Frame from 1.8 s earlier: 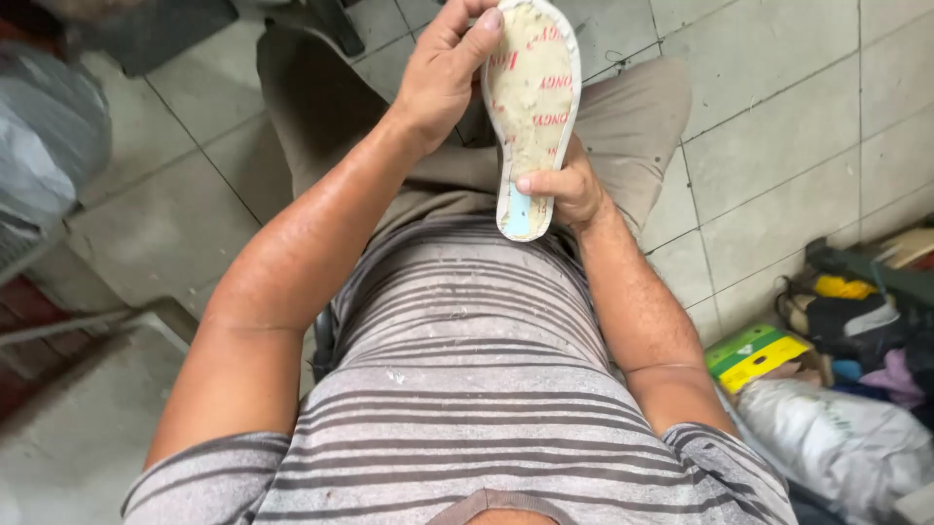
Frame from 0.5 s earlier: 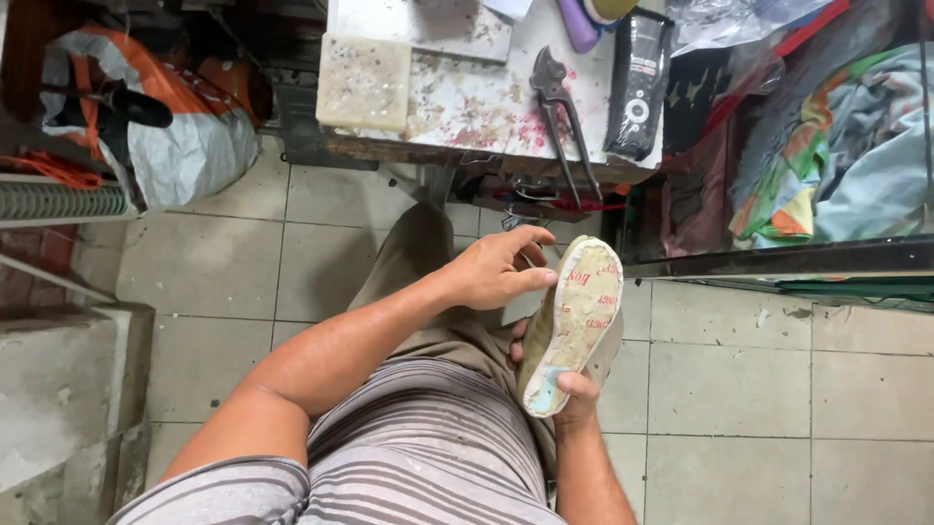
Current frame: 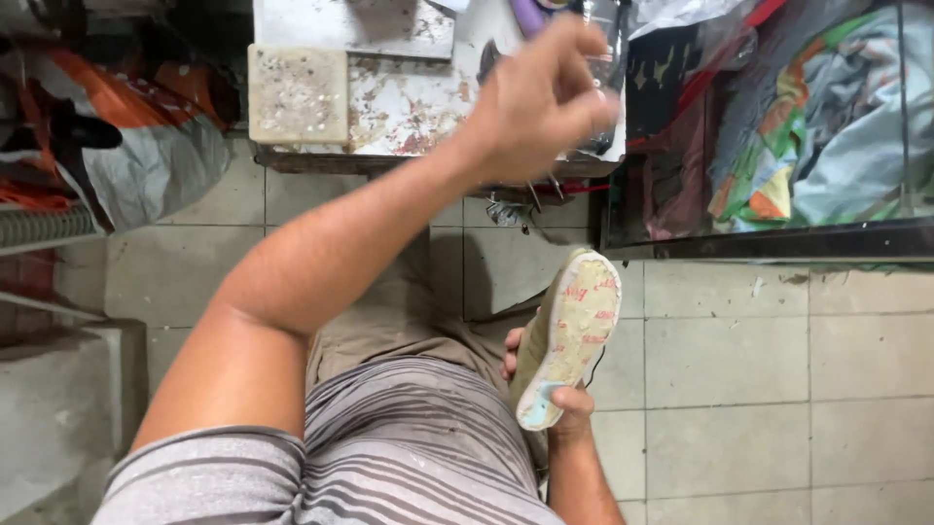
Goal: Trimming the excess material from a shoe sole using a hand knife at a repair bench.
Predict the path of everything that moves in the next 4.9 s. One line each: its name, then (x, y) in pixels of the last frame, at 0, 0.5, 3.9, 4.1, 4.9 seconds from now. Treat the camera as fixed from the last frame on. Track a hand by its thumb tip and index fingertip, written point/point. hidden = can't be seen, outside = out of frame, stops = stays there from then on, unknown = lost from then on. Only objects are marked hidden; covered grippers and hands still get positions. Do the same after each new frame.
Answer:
olive shoe with white-edged, red-printed sole: (569, 338) (462, 299) hidden (366, 12) (460, 368)
hand knife with wooden handle: hidden hidden outside outside (562, 470)
left hand: (607, 111)/(597, 69) (461, 333)/(483, 272) unknown
right hand: (553, 391)/(526, 324) (518, 359)/(466, 316) outside outside (540, 443)/(548, 428)

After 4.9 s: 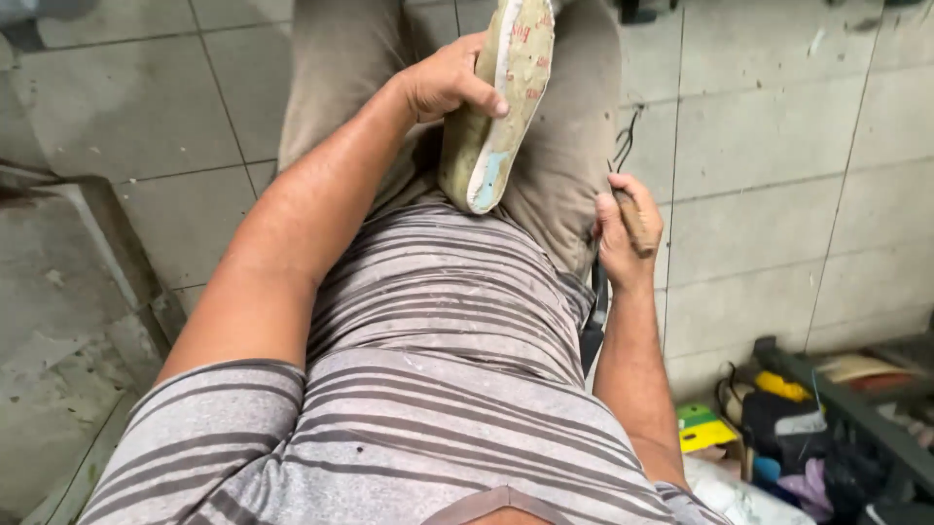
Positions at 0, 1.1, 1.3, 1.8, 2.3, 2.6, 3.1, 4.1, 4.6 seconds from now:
olive shoe with white-edged, red-printed sole: (501, 109) (510, 120) (512, 123) (508, 119) (507, 126) (509, 141) (506, 137) (508, 127) (506, 129)
hand knife with wooden handle: (630, 219) (548, 53) (554, 29) (537, 97) (538, 55) (537, 79) (531, 103) (512, 183) (506, 199)
left hand: (502, 114)/(529, 72) (502, 34)/(519, 96) (503, 35)/(527, 94) (501, 32)/(523, 92) (502, 38)/(520, 95) (504, 52)/(511, 110) (499, 52)/(508, 104) (499, 41)/(520, 95) (494, 53)/(506, 88)
right hand: (603, 195)/(611, 179) (538, 40)/(557, 43) (568, 34)/(561, 23) (528, 83)/(535, 85) (535, 41)/(550, 53) (545, 66)/(551, 75) (559, 91)/(540, 88) (532, 169)/(519, 174) (506, 185)/(505, 180)

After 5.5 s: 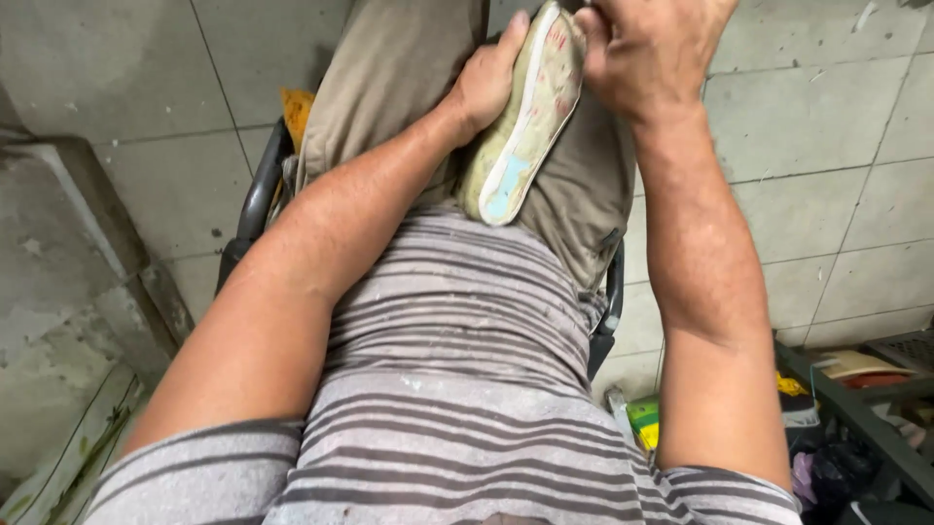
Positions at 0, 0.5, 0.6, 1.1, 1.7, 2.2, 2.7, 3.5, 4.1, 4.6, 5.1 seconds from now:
olive shoe with white-edged, red-printed sole: (525, 117) (530, 120) (528, 104) (507, 139) (509, 128) (522, 130) (519, 79) (507, 63) (491, 67) (520, 123) (533, 123)
hand knife with wooden handle: (584, 17) (596, 19) (599, 19) (531, 147) (510, 157) (638, 45) (616, 1) (490, 80) (496, 57) (582, 126) (632, 26)
left hand: (523, 13)/(547, 76) (525, 19)/(545, 76) (525, 22)/(539, 64) (519, 71)/(533, 103) (524, 59)/(527, 89) (577, 58)/(544, 93) (484, 136)/(481, 39) (477, 104)/(487, 45) (472, 104)/(484, 38) (477, 113)/(538, 67) outside/(537, 21)

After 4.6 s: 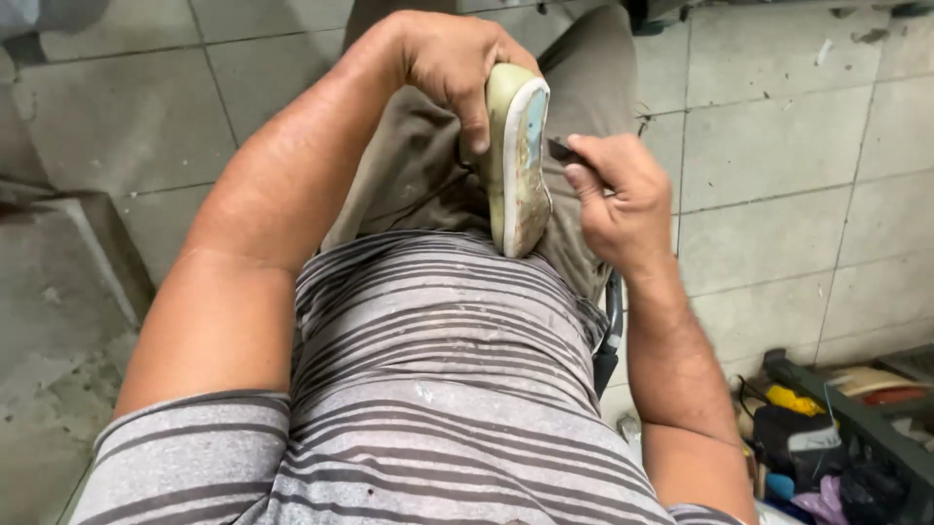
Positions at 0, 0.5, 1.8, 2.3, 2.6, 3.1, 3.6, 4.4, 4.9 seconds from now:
olive shoe with white-edged, red-printed sole: (517, 157) (528, 158) (529, 156) (515, 190) (516, 185) (515, 181) (520, 182) stops
hand knife with wooden handle: (572, 156) (609, 71) (560, 211) (547, 108) (542, 117) (524, 202) (543, 178) (545, 168) (555, 130)
left hand: (478, 151)/(530, 109) (555, 34)/(526, 71) (530, 64)/(530, 71) (528, 82)/(539, 115) (525, 85)/(533, 112) (521, 83)/(530, 107) (523, 97)/(525, 126) (524, 85)/(533, 117) (530, 85)/(534, 121)
right hand: (575, 160)/(576, 140) (607, 78)/(610, 71) (588, 225)/(567, 217) (551, 113)/(559, 111) (552, 125)/(559, 131) (522, 183)/(541, 201) (554, 174)/(562, 182) (563, 149)/(572, 170) (561, 132)/(574, 142)

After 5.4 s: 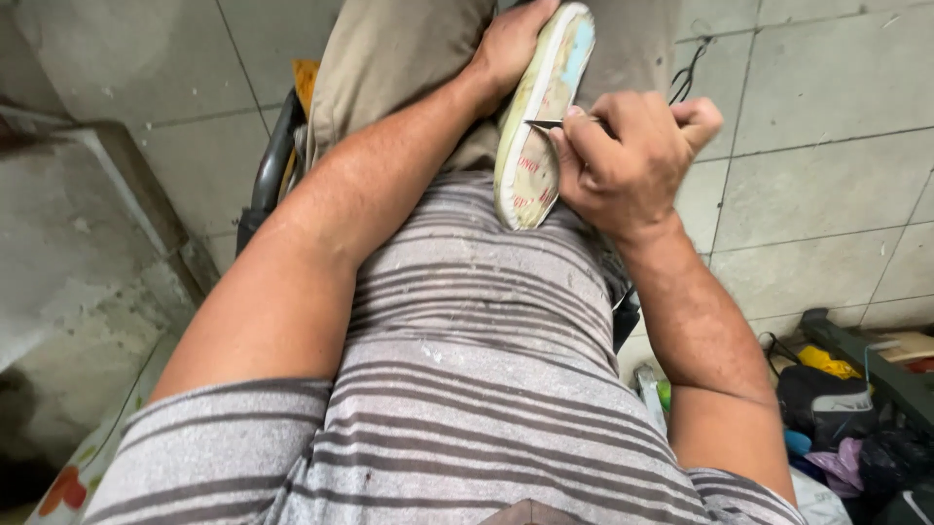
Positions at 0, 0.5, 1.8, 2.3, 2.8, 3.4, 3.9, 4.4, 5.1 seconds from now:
olive shoe with white-edged, red-printed sole: (541, 117) (539, 124) (532, 130) (535, 125) (539, 120) (545, 130) (518, 159) (523, 149) (529, 162)
hand knife with wooden handle: (555, 125) (540, 177) (535, 132) (531, 178) (550, 130) (595, 107) (508, 199) (498, 214) (570, 136)
left hand: outside/(545, 45) (541, 3)/(545, 42) (552, 26)/(559, 54) unknown
right hand: (558, 104)/(579, 121) (563, 158)/(570, 182) (547, 125)/(558, 135) (533, 157)/(553, 172) (555, 140)/(570, 165) (603, 129)/(599, 108) (543, 171)/(535, 176) (540, 186)/(520, 192) (570, 153)/(579, 155)

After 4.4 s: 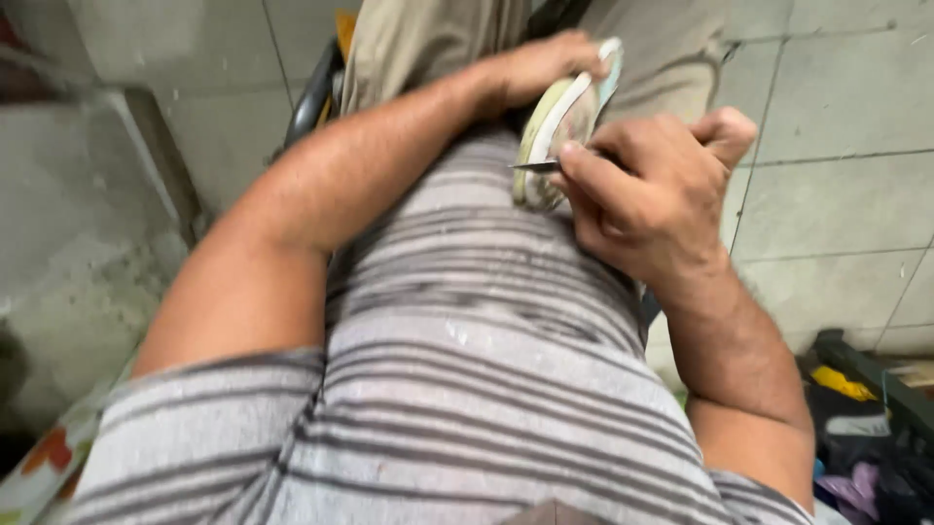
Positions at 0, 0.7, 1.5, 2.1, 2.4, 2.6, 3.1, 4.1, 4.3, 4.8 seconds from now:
olive shoe with white-edged, red-printed sole: (562, 125) (567, 138) (580, 57) (567, 75) (568, 10) outside outside outside outside outside
hand knife with wooden handle: (549, 166) (626, 93) (610, 21) outside outside outside outside outside outside outside
left hand: (605, 67)/(598, 70) (598, 64)/(598, 91) (587, 125)/outside (570, 133)/outside (553, 68)/outside (556, 26)/outside (548, 52)/outside (548, 47)/outside (546, 40)/outside (545, 29)/outside
right hand: (594, 139)/(575, 142) (624, 111)/(633, 114) (614, 25)/(628, 21) outside outside outside outside outside outside outside

